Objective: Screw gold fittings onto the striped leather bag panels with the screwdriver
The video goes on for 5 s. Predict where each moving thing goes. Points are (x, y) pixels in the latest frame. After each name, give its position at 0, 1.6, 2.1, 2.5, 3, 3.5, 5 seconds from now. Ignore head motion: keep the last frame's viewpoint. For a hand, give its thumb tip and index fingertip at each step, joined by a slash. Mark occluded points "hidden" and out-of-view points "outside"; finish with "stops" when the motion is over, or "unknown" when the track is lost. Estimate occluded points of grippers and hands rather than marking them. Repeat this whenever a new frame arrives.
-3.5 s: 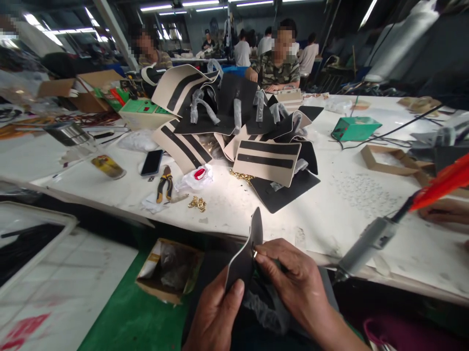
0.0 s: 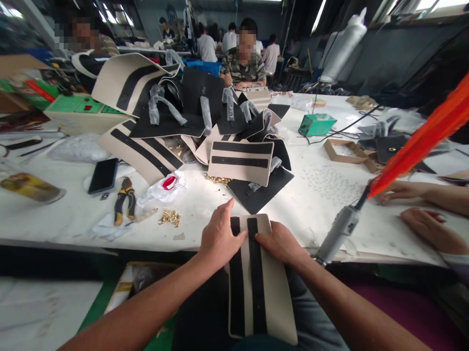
striped leather bag panel with wrapped handle: (258, 278) (258, 247) (254, 266) (253, 270) (251, 274) (248, 273) (254, 273)
left hand: (243, 229)/(237, 201) (249, 234)/(253, 226) (251, 238)/(255, 228) (256, 240)/(255, 229) stops
right hand: (259, 234)/(258, 233) (327, 202)/(325, 201) unknown

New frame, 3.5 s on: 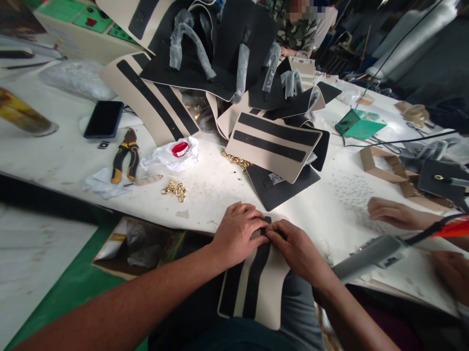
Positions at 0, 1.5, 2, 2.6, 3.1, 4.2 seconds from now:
grey electric screwdriver: (369, 257) (366, 257) (364, 220) (336, 217) (330, 217) hidden
right hand: (269, 230)/(268, 238) (341, 251)/(340, 253) (308, 211)/(307, 225) (287, 212)/(286, 225) (278, 217)/(282, 226) unknown

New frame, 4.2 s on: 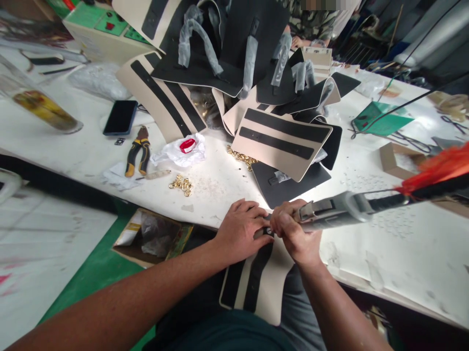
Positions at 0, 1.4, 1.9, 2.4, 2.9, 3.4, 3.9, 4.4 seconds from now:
striped leather bag panel with wrapped handle: (255, 268) (260, 290) (251, 293) (182, 296) (181, 282) (173, 288) (169, 286) hidden
gold ring fitting: hidden hidden hidden (206, 337) (227, 280) (221, 283) hidden hidden
gold ring fitting: hidden hidden hidden hidden hidden (179, 204) (202, 200) (214, 270)
silver flat-head screw: (268, 230) (266, 234) (251, 238) hidden hidden hidden hidden hidden
left hand: (273, 238)/(271, 228) (272, 245)/(270, 228) (245, 250)/(248, 230) unknown

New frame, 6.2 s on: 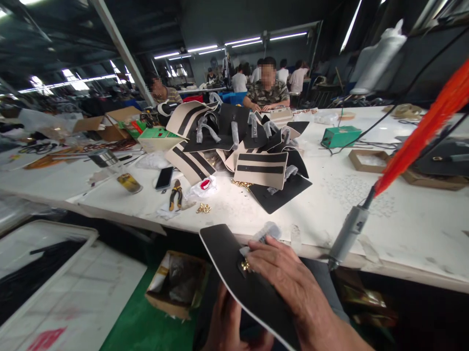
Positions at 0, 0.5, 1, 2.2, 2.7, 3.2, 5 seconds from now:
striped leather bag panel with wrapped handle: (253, 292) (267, 298) (266, 280) (272, 246) (272, 253) (278, 247) (271, 261)
gold ring fitting: (245, 265) (283, 293) (264, 276) hidden hidden hidden hidden
silver flat-head screw: hidden hidden hidden (264, 268) (268, 282) hidden (268, 284)
right hand: (262, 309)/(245, 266) (311, 319)/(279, 287) (278, 288)/(261, 273) (278, 228)/(279, 234) (278, 227)/(280, 233) (278, 224)/(279, 225) (359, 250)/(364, 246)

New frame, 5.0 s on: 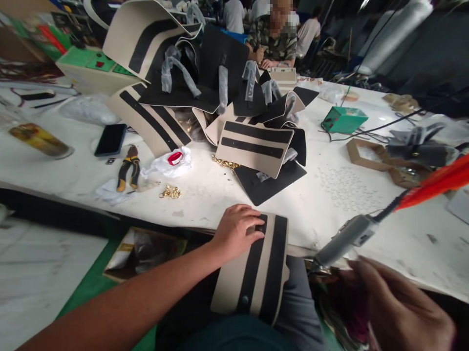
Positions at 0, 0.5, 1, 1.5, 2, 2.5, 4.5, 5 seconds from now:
grey electric screwdriver: (344, 242) (344, 242) (344, 242) (344, 242) (344, 241) (353, 217) (296, 199) (280, 196)
silver flat-head screw: (245, 299) (241, 297) (240, 294) (241, 294) (243, 296) (244, 293) (240, 285) (242, 291)
right hand: (359, 271)/(359, 261) (263, 226)/(260, 229) (260, 225)/(262, 230) (262, 223)/(262, 230) (326, 246)/(341, 249) (312, 212)/(318, 222) (262, 211)/(267, 214) (251, 207)/(260, 214)

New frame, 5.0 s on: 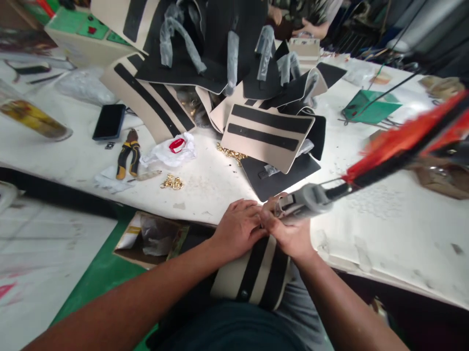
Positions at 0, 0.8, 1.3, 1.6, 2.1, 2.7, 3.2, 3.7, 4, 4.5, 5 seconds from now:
striped leather bag panel with wrapped handle: (253, 263) (256, 272) (251, 273) (242, 288) (261, 300) (262, 296) (253, 306) (255, 305) (254, 306) (256, 286) (264, 264)
grey electric screwdriver: (300, 205) (424, 291) stops
gold ring fitting: hidden hidden hidden hidden hidden hidden outside outside outside (259, 326) (270, 287)
gold ring fitting: hidden hidden hidden (250, 229) (278, 244) (277, 239) hidden hidden hidden (263, 207) hidden
silver flat-head screw: (245, 292) (250, 303) hidden hidden hidden hidden hidden hidden hidden hidden hidden
left hand: (268, 230)/(271, 220) (266, 231)/(261, 225) (272, 276)/(262, 237) (231, 244)/(236, 228) (253, 255)/(262, 234) (251, 237)/(263, 223) (256, 234)/(264, 231) (264, 237)/(273, 233) (265, 234)/(271, 231) (247, 208)/(257, 218) (259, 267)/(261, 245)
right hand: (260, 209)/(270, 216) (357, 270)/(378, 257) (263, 294)/(253, 277) outside (279, 252)/(279, 249) (283, 246)/(274, 242) (285, 263)/(270, 260) (286, 256)/(273, 257) (287, 255)/(276, 251) (300, 245)/(283, 234) (307, 240)/(309, 222)

